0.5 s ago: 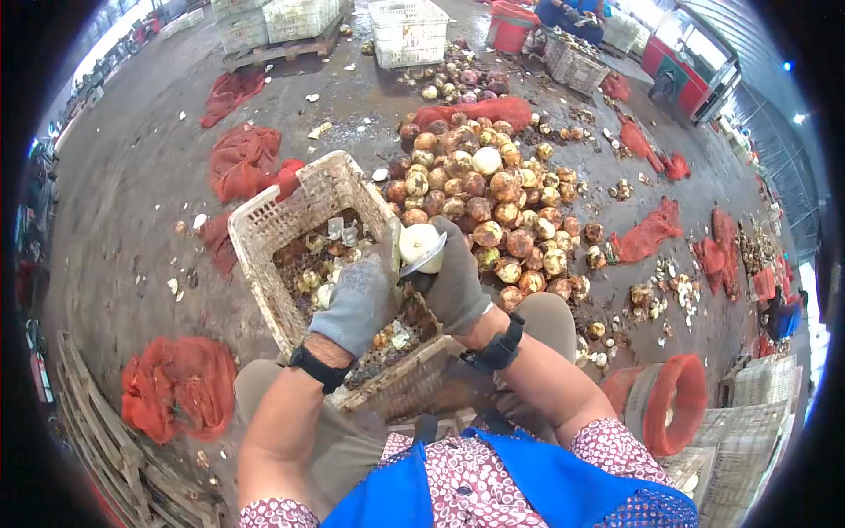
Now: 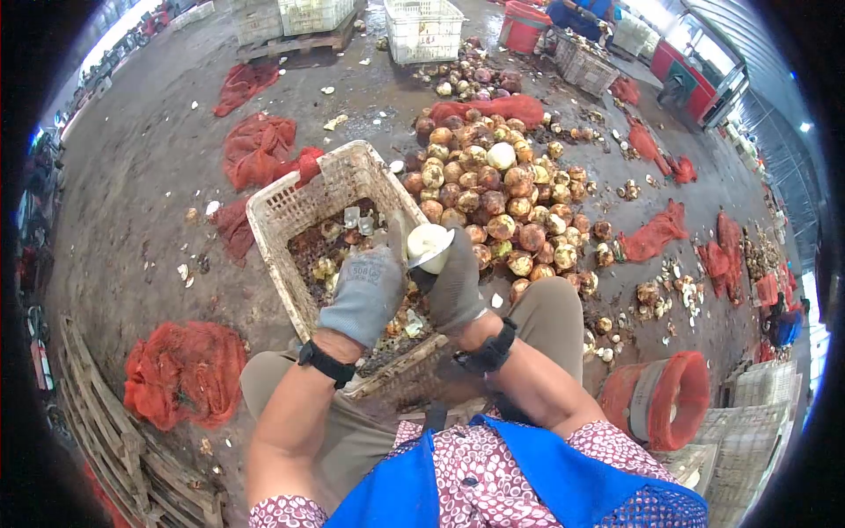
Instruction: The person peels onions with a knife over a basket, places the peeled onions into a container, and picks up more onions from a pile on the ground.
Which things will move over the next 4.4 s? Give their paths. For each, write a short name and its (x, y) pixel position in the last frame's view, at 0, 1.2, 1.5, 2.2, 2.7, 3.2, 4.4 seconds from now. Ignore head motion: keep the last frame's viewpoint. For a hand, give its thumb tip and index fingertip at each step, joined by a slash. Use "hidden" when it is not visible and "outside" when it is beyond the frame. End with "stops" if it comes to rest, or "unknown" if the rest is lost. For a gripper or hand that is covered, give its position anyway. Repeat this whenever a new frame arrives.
peeled white onion: (428, 246) (661, 279) (704, 383) hidden hidden hidden hidden
small knife: (425, 257) (351, 287) (350, 290) (398, 267) (439, 247) (380, 220) (414, 246)
large reddish-brown unpeeled onion: hidden (544, 278) (544, 278) (544, 278) (556, 259) (412, 225) (451, 213)
left hand: (387, 272)/(386, 255) (341, 297)/(330, 301) (345, 304)/(330, 303) (380, 302)/(390, 271) (445, 269)/(439, 250) (410, 239)/(392, 189) (399, 263)/(405, 238)
right hand: (455, 222)/(428, 223) (685, 280)/(660, 266) (715, 382)/(713, 376) (532, 314)/(546, 301) (556, 258)/(557, 245) (416, 259)/(398, 187) (434, 225)/(451, 178)

